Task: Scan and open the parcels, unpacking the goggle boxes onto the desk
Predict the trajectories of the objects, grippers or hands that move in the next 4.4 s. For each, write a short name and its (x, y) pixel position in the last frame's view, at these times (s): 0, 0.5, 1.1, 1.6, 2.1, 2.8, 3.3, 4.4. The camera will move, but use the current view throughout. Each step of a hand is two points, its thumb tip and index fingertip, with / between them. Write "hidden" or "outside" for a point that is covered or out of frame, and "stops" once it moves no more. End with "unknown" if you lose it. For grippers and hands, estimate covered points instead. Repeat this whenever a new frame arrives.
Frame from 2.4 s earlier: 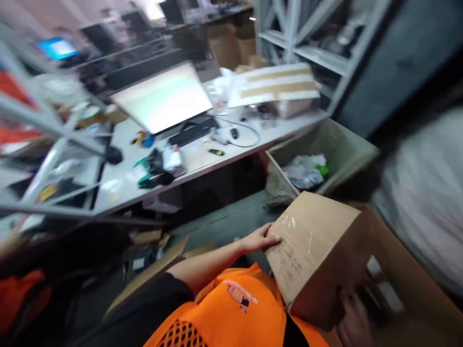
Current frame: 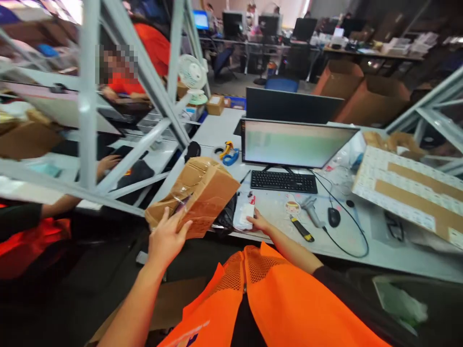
brown taped cardboard parcel: (194, 196) (268, 195) (291, 217) (267, 197) (241, 215) (244, 221) (242, 224) (239, 212)
grey barcode scanner: (310, 207) (311, 209) (313, 204) (312, 207) (322, 200) (270, 174) (277, 180) (324, 207)
left hand: (190, 220)/(188, 208) (256, 222)/(256, 206) (288, 241)/(286, 226) (262, 221)/(248, 212) (233, 247)/(241, 234) (233, 259)/(244, 247) (231, 259)/(246, 244) (234, 245)/(244, 228)

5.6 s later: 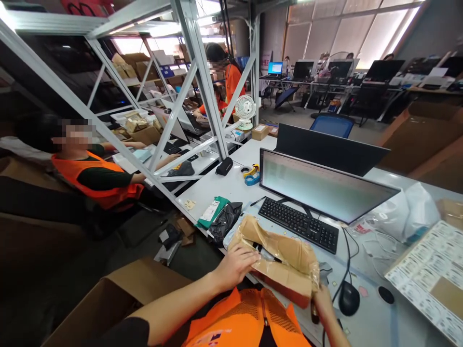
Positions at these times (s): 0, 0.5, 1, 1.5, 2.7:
brown taped cardboard parcel: (275, 258) (273, 267) (272, 269) (274, 271) (263, 265)
yellow and black utility knife: hidden (295, 260) (298, 293) (302, 250) (303, 255)
left hand: (253, 266)/(263, 258) (256, 280)/(260, 267) (252, 277)/(253, 266) (257, 290)/(258, 263) (250, 284)/(244, 290)

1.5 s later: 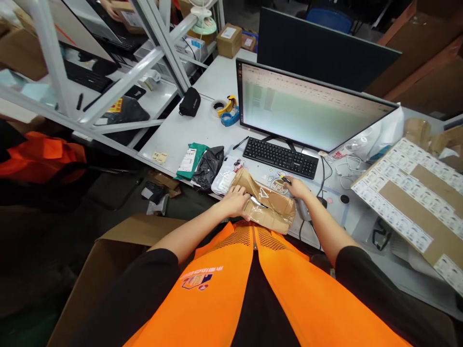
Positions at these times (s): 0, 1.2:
left hand: (250, 219)/(248, 199) (245, 218)/(239, 223)
right hand: (285, 182)/(283, 176) (265, 202)/(267, 183)

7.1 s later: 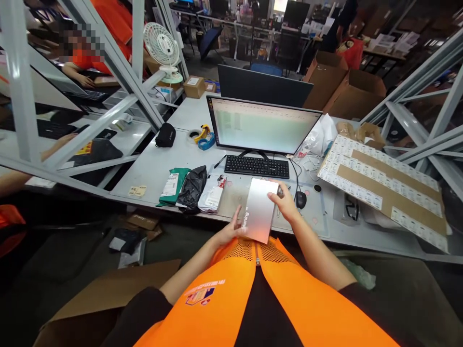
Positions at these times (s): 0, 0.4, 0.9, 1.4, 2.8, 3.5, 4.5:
silver goggle box: (260, 209) (251, 202) (248, 197) (248, 197) (240, 204) stops
left hand: (242, 222)/(238, 202) (240, 190)/(242, 189) (232, 190)/(237, 191) (231, 189)/(236, 192) (245, 212)/(239, 202) stops
right hand: (266, 194)/(271, 183) (273, 190)/(277, 184) (283, 200)/(286, 199) (288, 201)/(286, 201) (277, 178)/(279, 172) (298, 198)/(305, 191) (323, 205)/(324, 203)

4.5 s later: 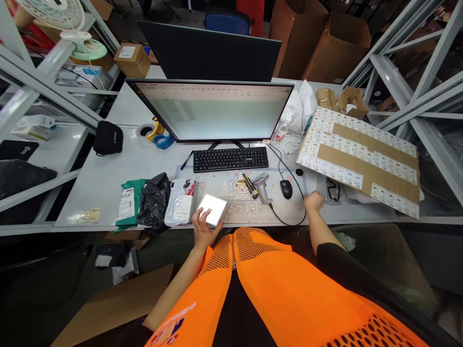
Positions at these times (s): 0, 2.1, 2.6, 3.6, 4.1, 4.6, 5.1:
grey barcode scanner: (262, 186) (262, 186) (262, 186) (259, 187) (262, 184) (254, 187) (241, 193)
silver goggle box: (213, 210) (217, 207) (108, 200) (76, 195) stops
white printed plastic parcel: (181, 202) (181, 202) (181, 202) (179, 202) (204, 202) (213, 204) (214, 200)
right hand: (305, 193)/(306, 189) (207, 210)/(214, 189) (191, 206)/(200, 200) (259, 201)/(269, 196) (259, 194)/(269, 186) unknown

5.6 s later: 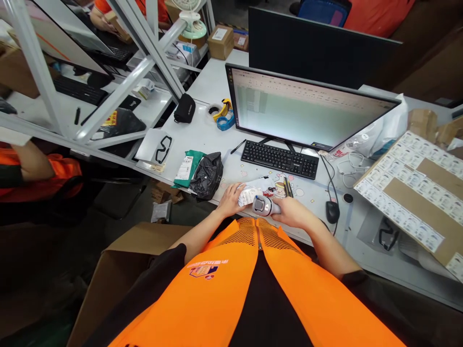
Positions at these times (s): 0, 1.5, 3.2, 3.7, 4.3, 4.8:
grey barcode scanner: (265, 205) hidden (304, 202) stops
yellow and black utility knife: (288, 188) (288, 188) (280, 202) (282, 207) (286, 212) (271, 200)
white printed plastic parcel: (252, 192) (244, 189) hidden (253, 200) (255, 209) (251, 202)
left hand: (246, 204)/(246, 185) (234, 203)/(232, 185) unknown
right hand: (273, 216)/(271, 209) (291, 177)/(297, 171) (270, 195)/(272, 189) unknown

